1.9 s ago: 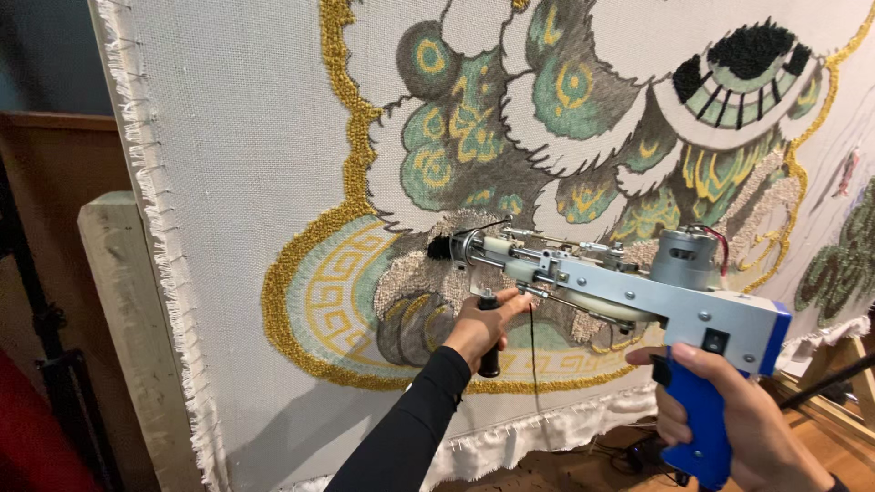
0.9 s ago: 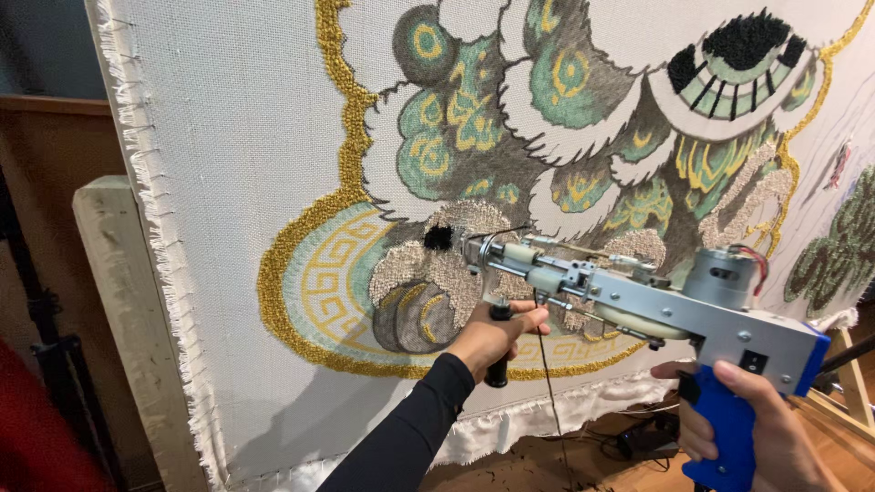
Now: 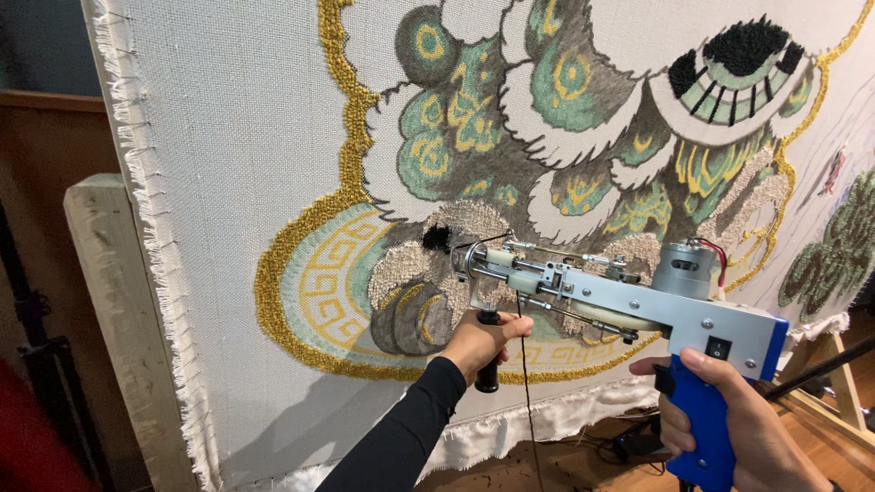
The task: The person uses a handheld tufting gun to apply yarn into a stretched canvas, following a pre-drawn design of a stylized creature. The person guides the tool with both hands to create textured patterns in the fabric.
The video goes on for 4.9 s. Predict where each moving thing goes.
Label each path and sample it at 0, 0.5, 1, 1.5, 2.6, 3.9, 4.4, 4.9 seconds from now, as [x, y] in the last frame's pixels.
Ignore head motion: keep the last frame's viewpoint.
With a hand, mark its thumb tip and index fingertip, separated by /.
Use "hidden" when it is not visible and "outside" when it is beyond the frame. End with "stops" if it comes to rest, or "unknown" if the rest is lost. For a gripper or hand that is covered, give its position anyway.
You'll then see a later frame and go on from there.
blue and silver tufting gun: [643, 303] [599, 295] [595, 296] [598, 290] [606, 281] [659, 304] [695, 321] [688, 315]
left hand: [528, 322]/[525, 332] [504, 295]/[504, 299] [495, 295]/[489, 293] [497, 288]/[494, 294] [497, 279]/[496, 282] [530, 292]/[528, 288] [562, 308]/[554, 306] [544, 331]/[545, 335]
right hand: [685, 355]/[640, 370] [619, 343]/[606, 351] [607, 339]/[593, 362] [610, 331]/[589, 352] [622, 325]/[600, 348] [697, 363]/[647, 370] [741, 376]/[682, 384] [743, 366]/[677, 375]

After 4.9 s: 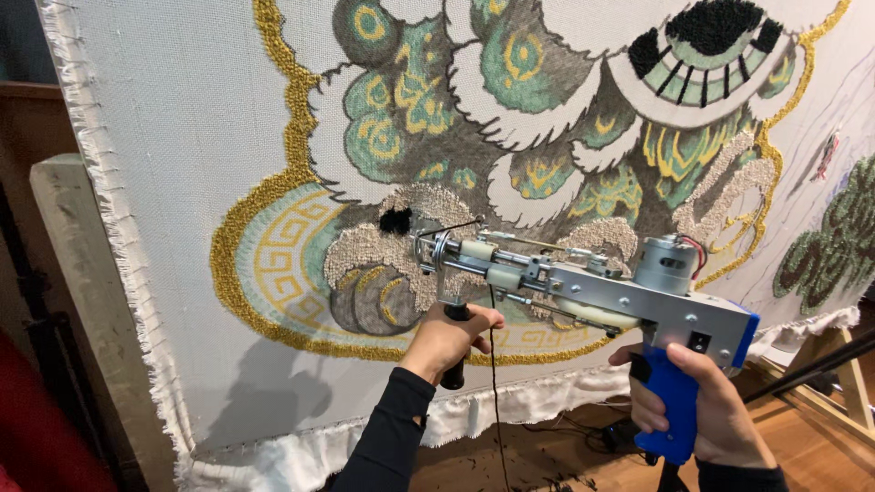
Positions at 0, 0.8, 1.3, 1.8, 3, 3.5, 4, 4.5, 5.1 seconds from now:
blue and silver tufting gun: [629, 301] [640, 314] [631, 306] [620, 313] [631, 309] [637, 312] [623, 302] [619, 308] [591, 283]
left hand: [493, 316]/[498, 321] [514, 323]/[513, 341] [502, 314]/[503, 327] [491, 314]/[500, 325] [524, 307]/[526, 319] [523, 306]/[530, 313] [517, 306]/[527, 315] [513, 306]/[525, 316] [500, 303]/[508, 310]
right hand: [675, 351]/[617, 360] [714, 353]/[636, 366] [686, 354]/[633, 359] [675, 367]/[626, 369] [683, 343]/[628, 344] [700, 351]/[643, 347] [760, 426]/[710, 405] [756, 441]/[708, 431] [739, 431]/[694, 442]

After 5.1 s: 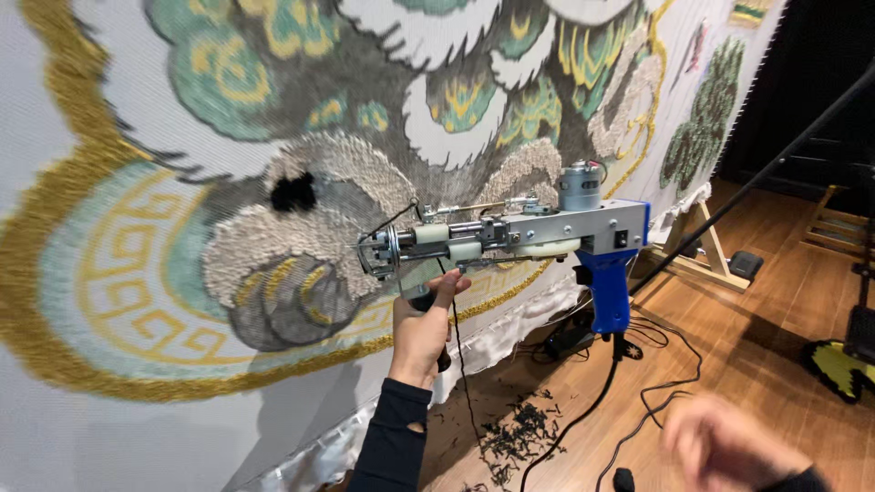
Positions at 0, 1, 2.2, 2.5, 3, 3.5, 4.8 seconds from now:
blue and silver tufting gun: [563, 228] [655, 330] [603, 306] [594, 302] [564, 287] [459, 344] [494, 287]
left hand: [453, 275]/[462, 280] [487, 363]/[484, 376] [407, 307]/[409, 335] [401, 302]/[400, 330] [387, 292]/[392, 319] [333, 312]/[342, 312] [322, 285]/[324, 292]
right hand: [733, 364]/[690, 388] [701, 378]/[638, 396] [653, 397]/[632, 425] [645, 393]/[607, 412] [600, 392]/[577, 420] [448, 480]/[482, 440] [471, 401]/[461, 443]

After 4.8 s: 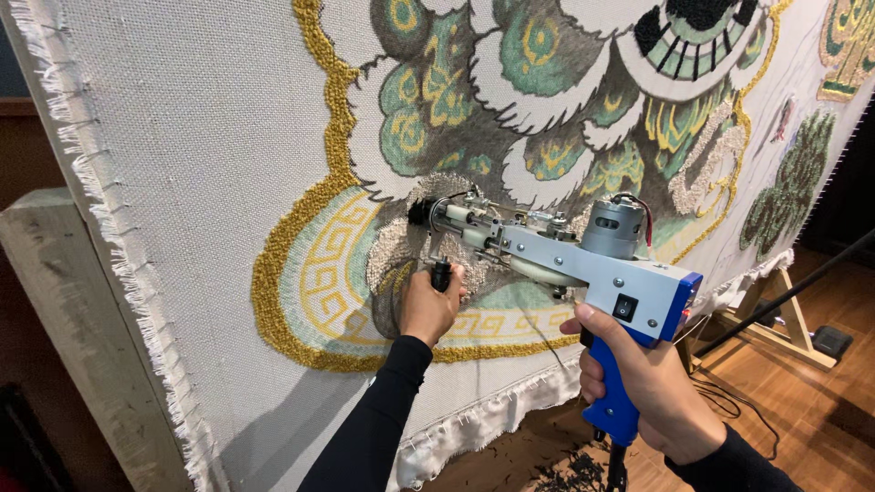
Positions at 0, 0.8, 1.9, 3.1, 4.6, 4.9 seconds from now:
blue and silver tufting gun: [582, 267] [586, 260] [681, 273] [638, 280] [592, 263] [592, 261]
left hand: [461, 270]/[456, 277] [462, 263]/[457, 268] [538, 275]/[544, 279] [510, 298]/[518, 297] [485, 268]/[483, 270] [484, 264]/[482, 265]
right hand: [582, 306]/[571, 337] [588, 303]/[580, 334] [716, 326]/[665, 332] [671, 325]/[624, 340] [602, 302]/[586, 333] [604, 303]/[591, 333]

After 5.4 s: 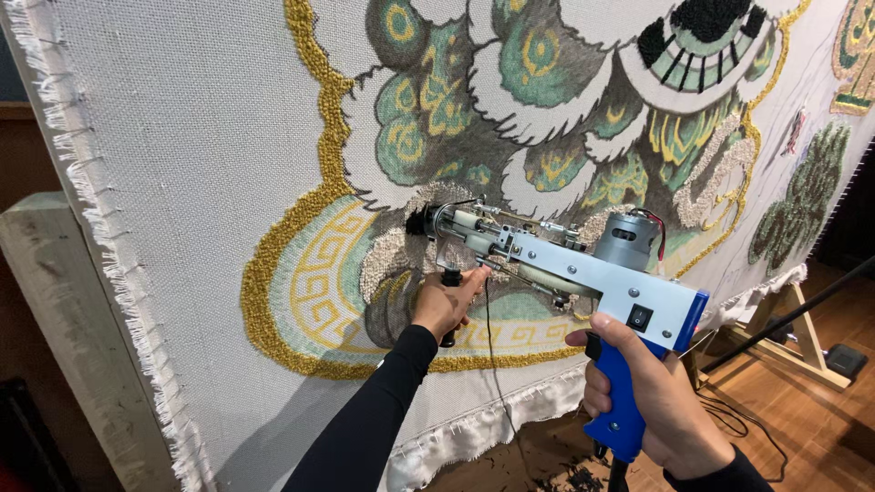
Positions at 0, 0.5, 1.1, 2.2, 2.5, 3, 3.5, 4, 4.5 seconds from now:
blue and silver tufting gun: [592, 275] [652, 296] [672, 314] [633, 304] [631, 303] [626, 300] [582, 300] [600, 282] [598, 284]
left hand: [484, 272]/[480, 276] [520, 290]/[523, 291] [535, 304]/[531, 303] [510, 319]/[508, 325] [507, 323]/[505, 329] [504, 324]/[498, 332] [494, 292]/[493, 291] [494, 296]/[491, 302] [491, 304]/[489, 309]
right hand: [599, 319]/[572, 341] [682, 345]/[634, 355] [705, 370]/[659, 381] [663, 354]/[623, 367] [662, 353]/[622, 371] [652, 344]/[608, 367] [599, 344]/[592, 349] [617, 328]/[587, 351] [614, 329]/[586, 353]

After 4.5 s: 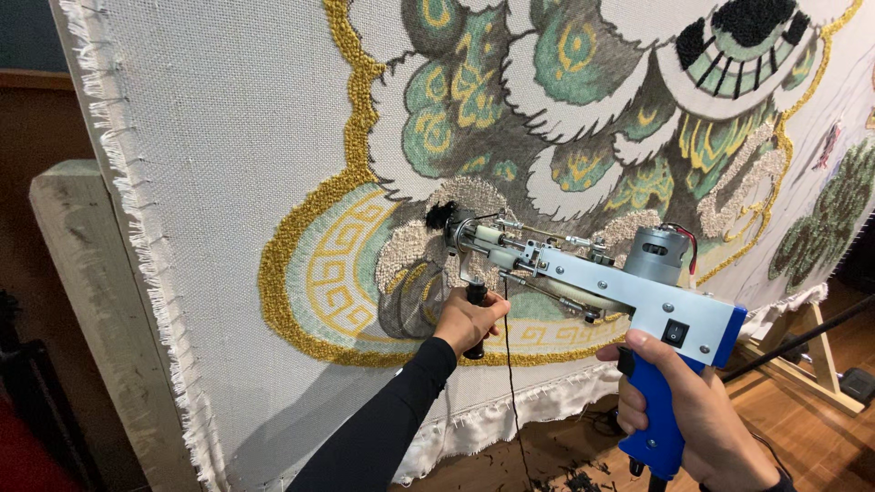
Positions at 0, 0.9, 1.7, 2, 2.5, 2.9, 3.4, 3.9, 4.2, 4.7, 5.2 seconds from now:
blue and silver tufting gun: [618, 288] [610, 286] [613, 276] [617, 275] [619, 277] [620, 278] [658, 292] [717, 311] [687, 312] [659, 311] [633, 305]
left hand: [506, 302]/[503, 307] [505, 285]/[501, 277] [509, 273]/[501, 267] [510, 272]/[501, 267] [511, 273]/[507, 265] [514, 272]/[503, 267] [530, 283]/[533, 287] [563, 292]/[563, 302] [549, 308]/[549, 311] [531, 315]/[532, 322] [522, 302]/[516, 301]
right hand: [635, 334]/[603, 357] [624, 334]/[608, 360] [627, 322]/[607, 350] [630, 322]/[610, 350] [631, 323]/[612, 352] [633, 325]/[610, 350] [684, 347]/[639, 355] [751, 377]/[689, 377] [718, 373]/[667, 378] [691, 366]/[648, 374] [652, 353]/[618, 368]

